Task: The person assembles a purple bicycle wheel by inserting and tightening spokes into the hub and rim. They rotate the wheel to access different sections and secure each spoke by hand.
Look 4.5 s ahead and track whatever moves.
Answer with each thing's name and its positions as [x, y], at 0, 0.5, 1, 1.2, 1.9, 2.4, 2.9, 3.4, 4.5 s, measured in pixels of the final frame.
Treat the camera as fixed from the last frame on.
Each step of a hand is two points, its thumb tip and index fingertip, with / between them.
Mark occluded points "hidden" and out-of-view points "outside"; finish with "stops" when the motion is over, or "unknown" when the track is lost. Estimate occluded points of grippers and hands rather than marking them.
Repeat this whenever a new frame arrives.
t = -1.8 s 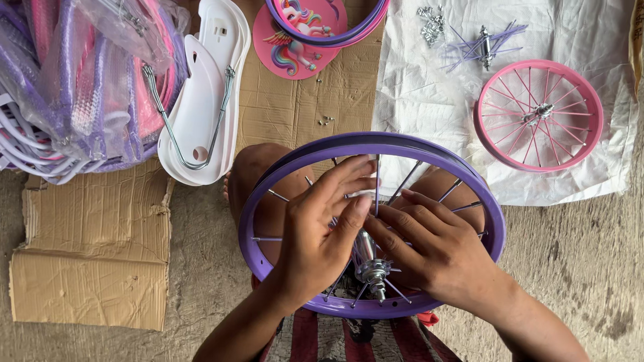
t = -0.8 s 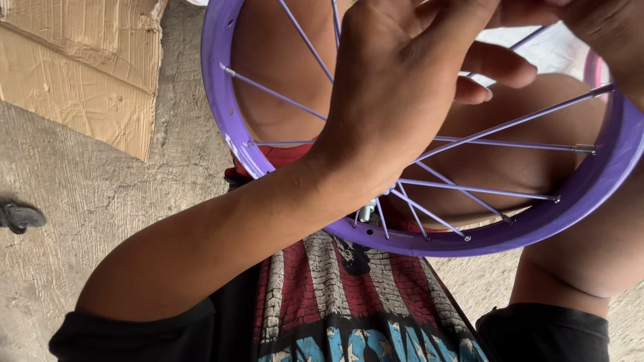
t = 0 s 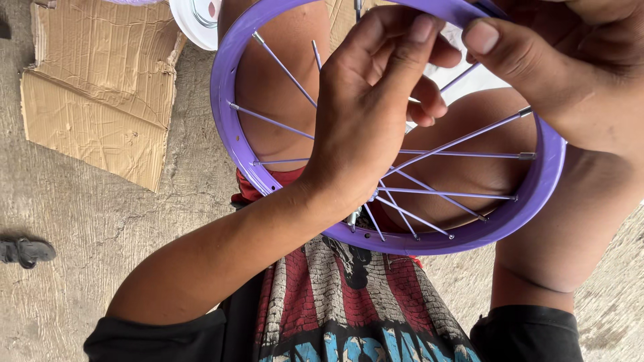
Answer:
purple spoked bicycle wheel: [387, 123] [376, 111] [379, 110] [379, 109] [385, 99] [395, 117] [411, 133] [405, 147] [398, 134]
left hand: [423, 14]/[447, 35] [403, 5]/[433, 30] [405, 27]/[428, 41] [413, 7]/[442, 43] [420, 10]/[446, 40] [435, 34]/[459, 68] [419, 93]/[445, 73] [274, 124]/[262, 111] outside
right hand: [480, 40]/outside [468, 24]/outside [471, 22]/outside [476, 29]/[444, 3] [473, 18]/outside [486, 45]/[471, 25] [534, 65]/[506, 71] [579, 61]/[549, 43] [607, 77]/[573, 64]

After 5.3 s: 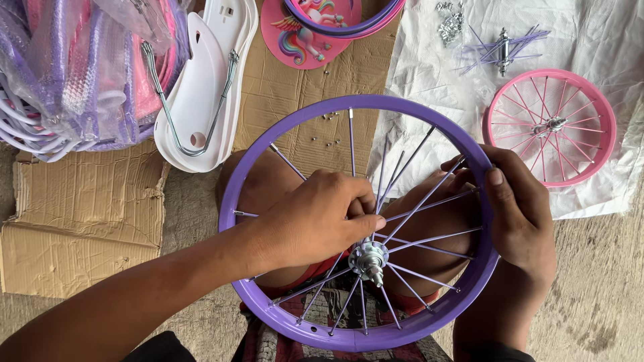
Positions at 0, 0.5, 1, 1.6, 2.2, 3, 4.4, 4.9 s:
purple spoked bicycle wheel: [359, 226] [356, 223] [347, 221] [347, 197] [359, 216] [364, 234] [363, 228] [374, 201]
left hand: [382, 223]/[364, 220] [387, 211]/[380, 205] [365, 219]/[361, 218] [357, 194]/[354, 178] [383, 178]/[376, 153] [442, 156]/[444, 141] [424, 138]/[410, 122] [439, 96]/[429, 99]
right hand: [493, 167]/[466, 153] [492, 170]/[462, 154] [396, 88]/[398, 79] [315, 130]/[311, 113] [368, 101]/[365, 97] [458, 156]/[452, 140] [430, 110]/[423, 104] [433, 116]/[423, 103]

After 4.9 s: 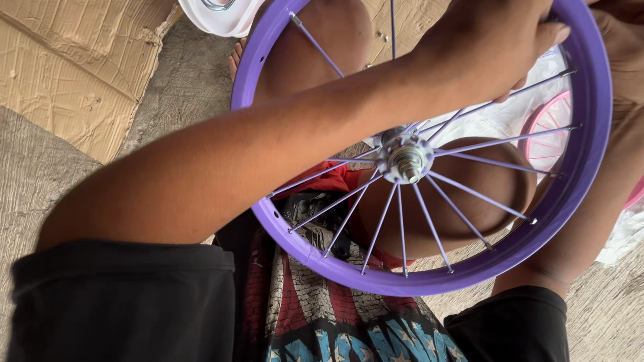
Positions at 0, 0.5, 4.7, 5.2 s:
purple spoked bicycle wheel: [415, 136] [429, 133] [414, 191] [412, 187]
left hand: [574, 25]/[553, 29] [589, 9]/[556, 59] unknown

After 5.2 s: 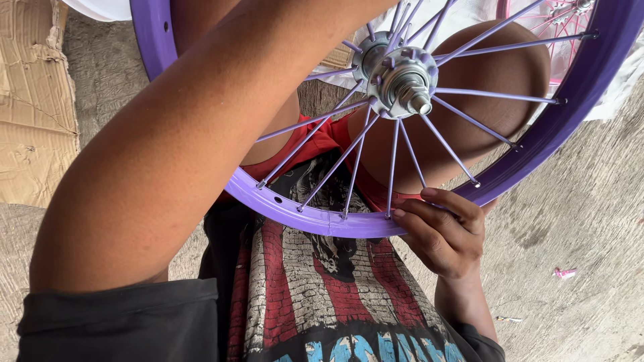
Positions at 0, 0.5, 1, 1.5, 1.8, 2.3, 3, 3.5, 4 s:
purple spoked bicycle wheel: [394, 62] [392, 51] [388, 32] outside outside outside outside outside outside
right hand: [389, 226]/[402, 214] [559, 151]/[604, 93] outside outside outside outside outside outside outside

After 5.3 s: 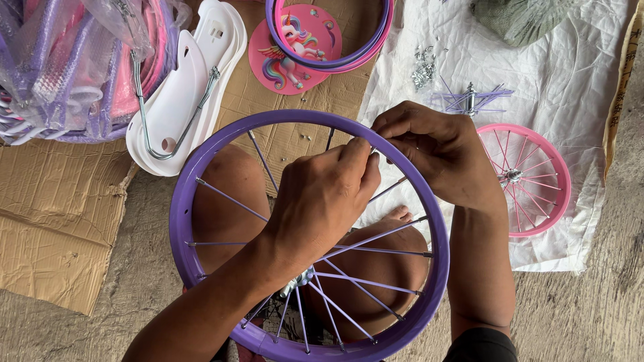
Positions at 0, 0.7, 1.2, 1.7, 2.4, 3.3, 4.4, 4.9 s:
purple spoked bicycle wheel: [309, 240] [308, 242] [306, 244] [282, 240] [275, 236] [272, 236] [278, 233] [253, 230]
left hand: [379, 164]/[366, 153] [378, 167]/[362, 158] [374, 163]/[364, 158] [352, 162]/[344, 147] [353, 150]/[339, 137] [350, 148]/[338, 148] [344, 143]/[357, 159] [282, 119]/[274, 85]
right hand: [388, 150]/[378, 141] [386, 153]/[377, 142] [384, 152]/[375, 143] [363, 150]/[353, 141] [360, 136]/[349, 127] [357, 137]/[347, 129] [363, 139]/[353, 134] [374, 191]/[384, 150]

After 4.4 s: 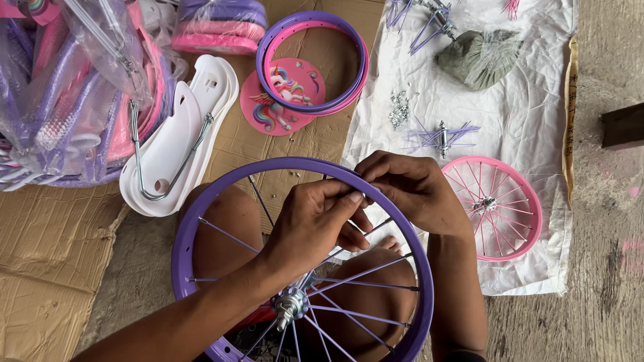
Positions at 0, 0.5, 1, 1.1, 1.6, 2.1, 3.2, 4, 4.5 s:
purple spoked bicycle wheel: [302, 277] [283, 275] [240, 290] [243, 288] [226, 263] [224, 264] [250, 279] [280, 261] [292, 278]
left hand: [355, 196]/[366, 207] [307, 180]/[298, 152] [212, 225]/[220, 218] [204, 242]/[216, 231] [160, 302]/[225, 274] [176, 316]/[226, 278] [189, 320]/[207, 281] [215, 213]/[218, 186] [263, 314]/[279, 297]
right hand: [371, 192]/[362, 187] [384, 235]/[389, 200] [306, 216]/[305, 195] [283, 239]/[280, 218] [241, 256]/[237, 230] [222, 251]/[225, 232] [217, 256]/[221, 235] [349, 288]/[357, 268] [362, 282]/[365, 272]

